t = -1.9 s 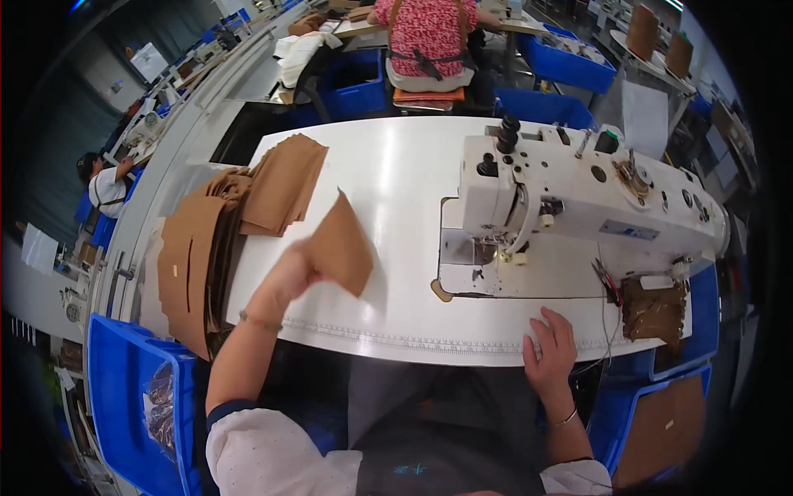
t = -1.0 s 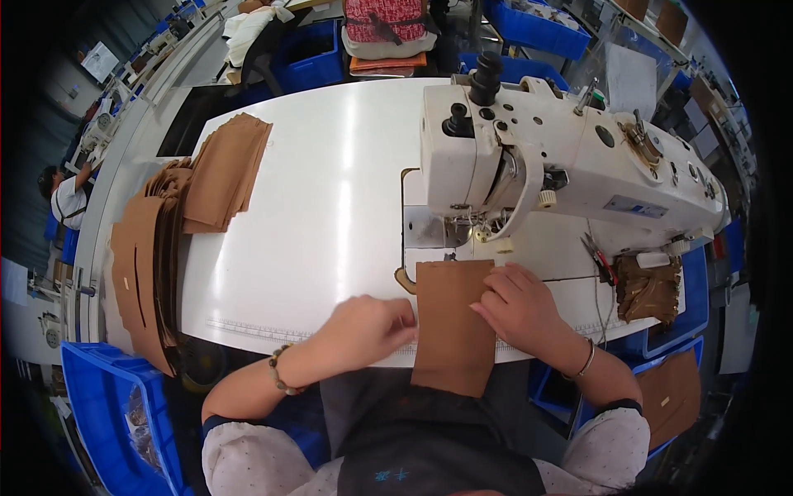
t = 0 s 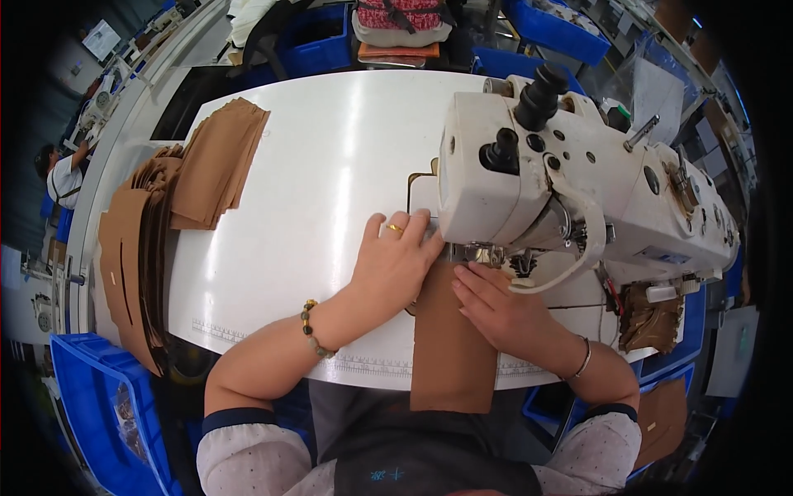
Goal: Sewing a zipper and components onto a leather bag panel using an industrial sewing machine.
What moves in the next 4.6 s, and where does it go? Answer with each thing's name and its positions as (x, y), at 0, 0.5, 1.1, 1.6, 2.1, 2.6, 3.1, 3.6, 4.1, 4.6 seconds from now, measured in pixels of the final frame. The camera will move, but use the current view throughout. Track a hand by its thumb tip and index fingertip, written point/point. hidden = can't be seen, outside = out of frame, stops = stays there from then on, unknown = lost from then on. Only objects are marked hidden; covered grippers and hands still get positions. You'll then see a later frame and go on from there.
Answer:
small brown rectangular fabric piece: (455, 332) (462, 333) (472, 338) (465, 334) (473, 337) (471, 337) (466, 335) (466, 313) (473, 324) (481, 333)
brown zipper with gold teeth: hidden hidden hidden hidden hidden hidden hidden hidden (659, 356) (444, 318)
left hand: (414, 254)/(436, 228) (427, 321)/(430, 312) (437, 312)/(451, 275) (416, 302)/(422, 281) (437, 306)/(445, 274) (442, 309)/(448, 265) (444, 307)/(449, 258) (434, 334)/(441, 267) (443, 337)/(443, 270) (440, 332)/(445, 270)
right hand: (468, 312)/(459, 287) (466, 314)/(464, 279) (476, 304)/(467, 286) (468, 306)/(457, 279) (472, 303)/(467, 289) (477, 296)/(465, 278) (465, 295)/(463, 279) (671, 318)/(672, 304) (660, 366)/(668, 350) (470, 296)/(456, 279)

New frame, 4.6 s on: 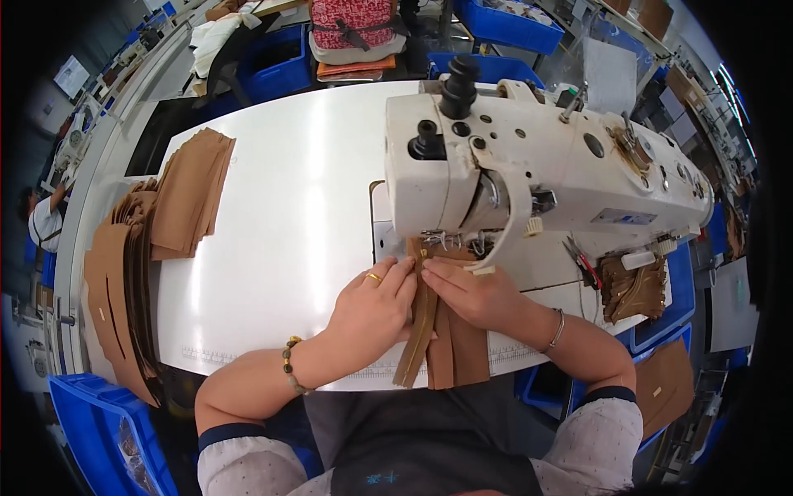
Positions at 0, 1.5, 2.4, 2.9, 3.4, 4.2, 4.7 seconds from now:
small brown rectangular fabric piece: (460, 325) (455, 329) (457, 331) (457, 326) (452, 309) (460, 306) (459, 305)
left hand: (421, 330)/(415, 269) (431, 339)/(420, 267) (434, 336)/(423, 266) (431, 328)/(423, 260) (406, 340)/(417, 311) (423, 361)/(435, 335) (422, 368)/(437, 336)
right hand: (443, 291)/(427, 276) (442, 312)/(430, 283) (449, 313)/(436, 279) (446, 307)/(436, 273) (437, 389)/(424, 376) (444, 386)/(434, 382) (440, 342)/(446, 321)

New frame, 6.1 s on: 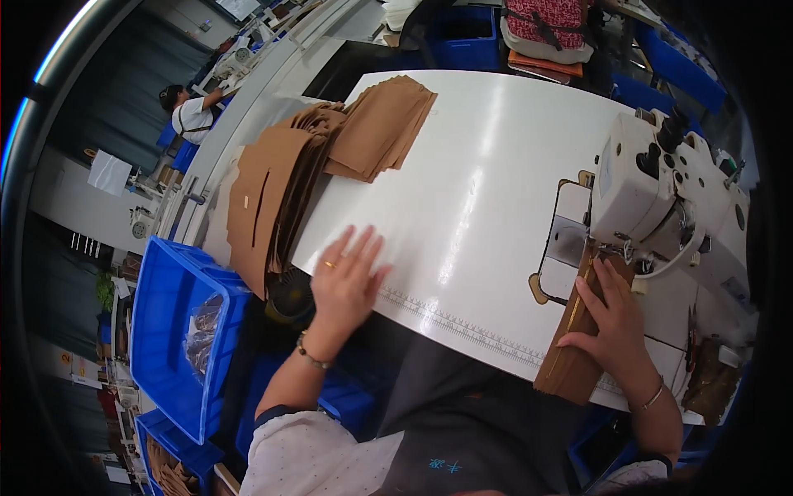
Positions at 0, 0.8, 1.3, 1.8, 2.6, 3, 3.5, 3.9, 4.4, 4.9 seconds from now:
small brown rectangular fabric piece: (587, 325) (587, 332) (579, 367) (588, 381) (584, 385) hidden hidden hidden hidden hidden
brown zipper with gold teeth: (570, 317) (568, 320) (556, 334) (554, 343) (558, 333) (567, 318) stops
large brown bag panel with slit: (258, 206) (258, 205) (518, 342) (520, 351) (525, 335) (538, 305) stops
left hand: (385, 273)/(378, 247) (271, 219)/(270, 181) (547, 382)/(583, 339) (557, 319)/(579, 274) (560, 280)/(576, 254) (571, 245)/(582, 218) (556, 296)/(570, 255) (557, 298)/(572, 255) (556, 305)/(578, 264) (556, 303)/(579, 267)
right hand: (558, 346)/(582, 282) (563, 331)/(582, 282) (578, 323)/(581, 291) stops

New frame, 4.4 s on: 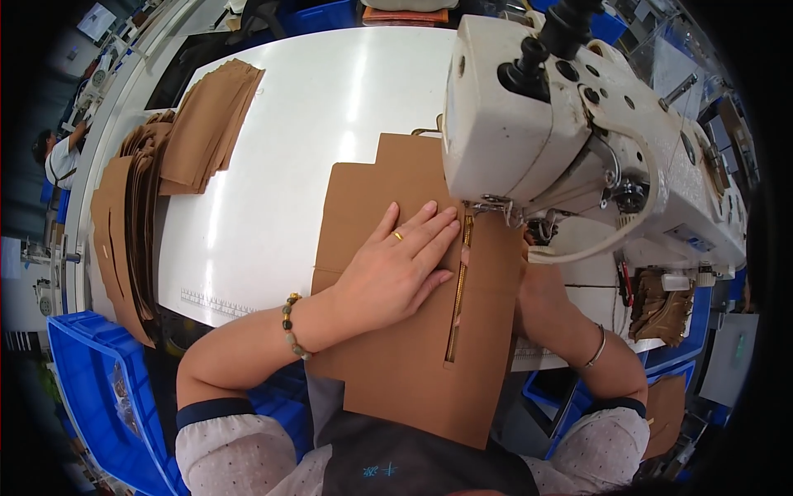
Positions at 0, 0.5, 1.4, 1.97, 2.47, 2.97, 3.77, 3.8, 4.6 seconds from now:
left hand: (442, 276)/(456, 225) (441, 274)/(459, 228) (449, 269)/(458, 230) (454, 281)/(459, 230) (455, 280)/(458, 229) (458, 280)/(458, 228) (456, 279)/(460, 228) (456, 279)/(460, 229) (456, 286)/(456, 226)
right hand: (481, 292)/(466, 252) (480, 292)/(467, 254) (487, 283)/(469, 254) (484, 285)/(490, 241) (513, 296)/(525, 260) unknown

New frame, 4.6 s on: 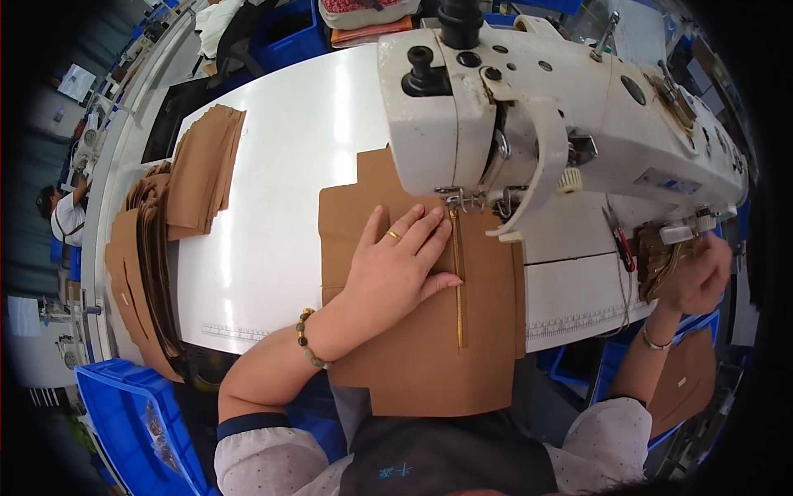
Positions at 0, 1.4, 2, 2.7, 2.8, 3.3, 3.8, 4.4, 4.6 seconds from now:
brown zipper with gold teeth: (458, 277) (458, 277) (459, 269) (458, 263) (457, 264) (456, 257) (457, 267) stops
large brown bag panel with slit: (421, 280) (421, 281) (421, 275) (421, 268) (420, 268) (419, 266) stops
left hand: (454, 281)/(443, 224) (452, 279)/(442, 226) (452, 270)/(439, 222) (449, 264)/(437, 218) (449, 263)/(434, 226) (448, 325)/(438, 255) (410, 332)/(417, 309) (414, 333)/(420, 316) (413, 332)/(422, 323)
right hand: (712, 247)/(712, 232) (465, 270)/(462, 227) (463, 260)/(456, 218) (461, 251)/(453, 214) (463, 250)/(454, 214) (481, 260)/(482, 229) (489, 345)/(495, 331) (477, 344)/(469, 331) (478, 345)/(470, 332)

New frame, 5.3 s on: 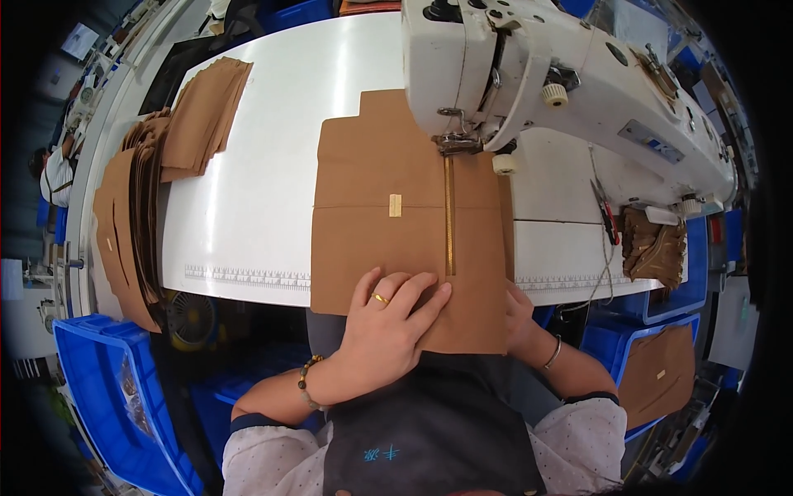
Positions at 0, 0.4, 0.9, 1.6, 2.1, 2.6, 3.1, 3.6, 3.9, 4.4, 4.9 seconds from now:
brown zipper with gold teeth: (450, 212) (449, 212) (449, 214) (447, 209) (449, 188) (447, 177) (446, 183) (445, 182) (445, 175) hidden hidden
large brown bag panel with slit: (411, 208) (411, 208) (411, 210) (412, 208) (412, 185) (411, 163) (410, 161) (411, 161) (410, 149) stops
left hand: (411, 323)/(446, 287) (413, 325)/(446, 286) (458, 359)/(443, 292) (439, 289)/(440, 220) (441, 259)/(439, 189) (438, 232)/(434, 169) (435, 245)/(431, 194) (437, 246)/(440, 195) (438, 224)/(438, 175) (437, 263)/(431, 192) (439, 277)/(436, 194)
right hand: (460, 321)/(455, 293) (464, 321)/(454, 295) (498, 293)/(505, 284) (455, 313)/(455, 289) (455, 287)/(455, 254) (458, 261)/(453, 225) (459, 264)/(457, 214) (456, 263)/(457, 213) (453, 242)/(462, 205) (453, 232)/(461, 202) (453, 232)/(454, 198)

